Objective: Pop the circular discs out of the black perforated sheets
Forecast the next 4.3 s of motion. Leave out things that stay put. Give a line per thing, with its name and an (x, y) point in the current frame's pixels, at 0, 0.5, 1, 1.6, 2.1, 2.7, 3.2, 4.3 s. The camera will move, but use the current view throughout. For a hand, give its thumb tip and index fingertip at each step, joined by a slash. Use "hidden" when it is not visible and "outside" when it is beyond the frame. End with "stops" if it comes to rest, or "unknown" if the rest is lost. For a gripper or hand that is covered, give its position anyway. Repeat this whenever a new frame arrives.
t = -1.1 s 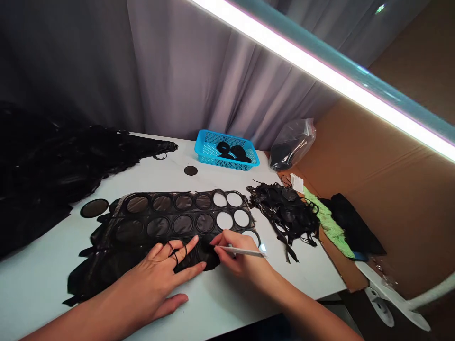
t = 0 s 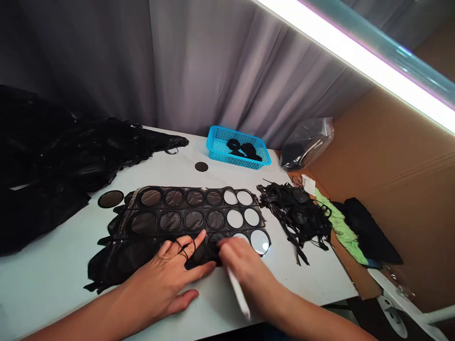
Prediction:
slim white craft knife: (237, 290) (247, 249) (244, 251) (280, 205) (238, 216) (233, 238) (311, 203) (232, 191)
black mesh disc: (215, 245) (217, 245) (217, 244) (229, 214) hidden hidden (241, 200) (241, 200)
black mesh disc: (215, 219) (215, 219) (215, 219) (215, 219) (215, 214) (215, 217) (287, 199) hidden
left hand: (187, 284)/(214, 266) (189, 287)/(215, 266) (189, 288)/(216, 266) (188, 289)/(217, 267) (197, 259)/(213, 233) (192, 263)/(215, 235) (192, 262)/(213, 236) unknown
right hand: (224, 260)/(219, 266) (224, 254)/(227, 259) (224, 259)/(230, 263) (254, 198)/(252, 203) (219, 223)/(230, 228) (216, 230)/(217, 235) (293, 197)/(295, 204) (217, 195)/(222, 199)

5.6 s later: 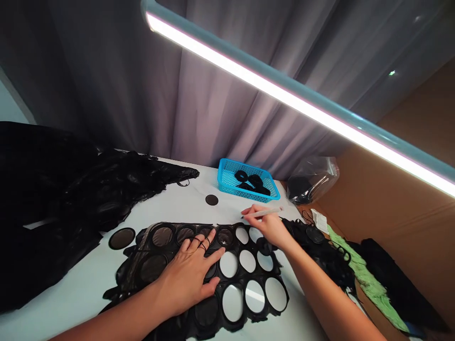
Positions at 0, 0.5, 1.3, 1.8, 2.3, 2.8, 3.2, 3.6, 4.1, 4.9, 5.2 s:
slim white craft knife: (263, 213) (246, 232) (264, 202) (226, 230) (224, 234) (250, 221) (233, 264) (231, 266) (256, 229) (239, 308) (238, 334)
black mesh disc: (225, 237) (225, 236) (249, 207) hidden hidden hidden hidden hidden hidden hidden hidden
black mesh disc: (205, 234) (205, 234) (205, 234) (205, 234) (206, 238) (230, 216) hidden hidden hidden hidden hidden
black mesh disc: (207, 265) (207, 265) (207, 265) (207, 265) (207, 265) (207, 265) (207, 265) (205, 270) (237, 222) hidden hidden
left hand: (212, 276)/(225, 250) (212, 276)/(227, 250) (212, 276)/(225, 250) (190, 278)/(205, 253) (190, 280)/(206, 253) (189, 285)/(204, 259) (185, 317)/(209, 288) (186, 321)/(209, 291) (182, 318)/(210, 291) outside outside
right hand: (247, 214)/(252, 222) (230, 242)/(235, 243) (251, 203)/(250, 208) (210, 242)/(217, 245) (208, 246)/(212, 251) (233, 219)/(234, 224) (212, 276)/(219, 283) (210, 278)/(221, 284) (240, 231)/(238, 235) (214, 329)/(225, 337) (212, 337)/outside

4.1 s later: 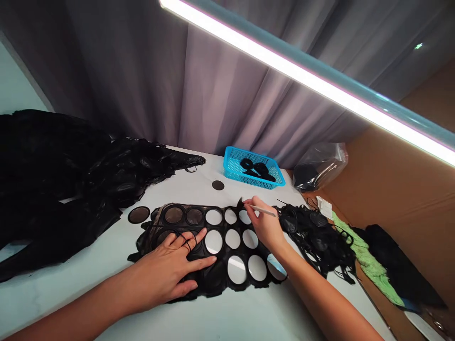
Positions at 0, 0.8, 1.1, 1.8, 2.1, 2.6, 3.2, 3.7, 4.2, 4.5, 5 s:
slim white craft knife: (259, 209) (242, 273) (241, 293) (214, 277) (214, 277) (214, 281) (230, 224) (196, 250) (181, 275) (184, 281) (225, 195)
black mesh disc: hidden (188, 274) (188, 274) (188, 274) (186, 281) (186, 281) (201, 230) hidden hidden hidden hidden
black mesh disc: hidden (160, 281) (160, 281) (160, 281) (160, 281) (160, 281) (160, 281) (160, 281) (158, 287) (159, 288) (201, 204)
left hand: (192, 279)/(217, 259) (195, 327)/(215, 299) (192, 328)/(216, 299) outside/(191, 301) outside/(188, 306) outside/(188, 308) outside/(189, 308) outside/(164, 308) outside/(154, 313) outside/(154, 314) outside/(151, 315)
right hand: (245, 211)/(242, 215) (220, 288)/(229, 294) (219, 294)/(221, 302) (196, 279)/(192, 285) (191, 295)/(197, 302) (191, 298)/(198, 303) (210, 220)/(211, 226) (177, 256)/(175, 263) (157, 303)/(165, 309) (158, 304)/(164, 312) (197, 206)/(202, 213)

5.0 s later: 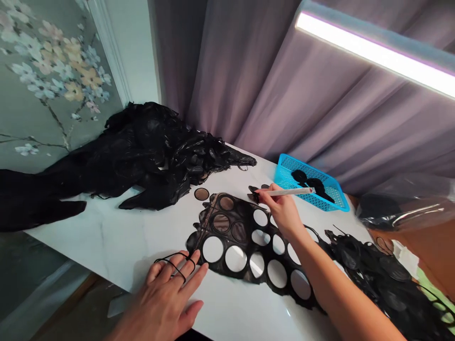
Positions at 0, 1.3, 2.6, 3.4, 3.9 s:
slim white craft knife: (286, 192) (233, 260) (243, 197) (279, 195) (260, 204)
black mesh disc: (226, 203) (226, 203) (223, 199) (255, 192) hidden
left hand: (200, 286)/(208, 267) (211, 248)/(216, 238) (220, 227)/(224, 213) (220, 221)/(225, 209) (224, 226)/(235, 212)
right hand: (255, 195)/(257, 203) (219, 234)/(218, 238) (227, 204)/(233, 208) (263, 189)/(263, 195) (243, 208)/(247, 214)

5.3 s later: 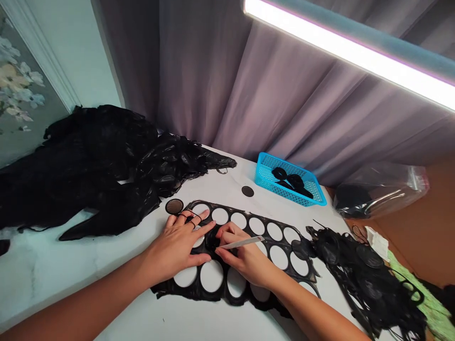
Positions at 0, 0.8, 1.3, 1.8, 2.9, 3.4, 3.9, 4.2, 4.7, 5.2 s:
slim white craft knife: (240, 243) (239, 249) (305, 222) outside (371, 271) (338, 272) (322, 287) (382, 244) (318, 266) (302, 297)
black mesh disc: (301, 249) (301, 249) (301, 249) (301, 249) (314, 241) hidden hidden hidden hidden hidden
black mesh disc: (215, 242) (215, 242) (267, 221) hidden hidden hidden hidden hidden hidden hidden
left hand: (206, 253)/(216, 224) (206, 253)/(216, 225) (203, 251)/(214, 218) (204, 219)/(210, 201) (279, 274)/(291, 260) (277, 284)/(292, 261) (278, 284)/(292, 261) (278, 285)/(292, 260) (258, 282)/(272, 260) (257, 283)/(271, 261)
right hand: (219, 249)/(226, 258) (218, 252)/(222, 260) (280, 212)/(287, 227) (413, 257)/(408, 268) (339, 253)/(339, 259) (312, 263)/(318, 273) (311, 258)/(308, 261) (354, 231)/(357, 241) (292, 261)/(302, 272) (284, 262)/(281, 265)

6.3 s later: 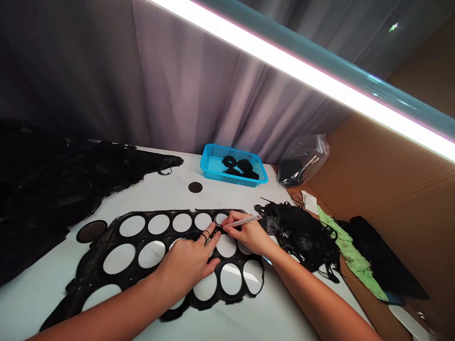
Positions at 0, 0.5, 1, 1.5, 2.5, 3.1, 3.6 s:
slim white craft knife: (241, 223) (251, 204) (271, 260) (266, 298) (301, 246) (297, 268) (263, 302)
thin black rings: (220, 228) (235, 201) (236, 250) (233, 279) (259, 234) hidden hidden
left hand: (213, 258)/(219, 233) (212, 256)/(218, 233) (205, 320)/(224, 290) (211, 330)/(226, 291) (205, 321)/(227, 293) (217, 271)/(228, 262) (208, 284)/(217, 297)
right hand: (225, 227)/(230, 232) (243, 202)/(243, 207) (244, 262)/(253, 270) (238, 297)/(245, 308) (275, 237)/(286, 249) (268, 266)/(270, 274) (239, 294)/(247, 303)

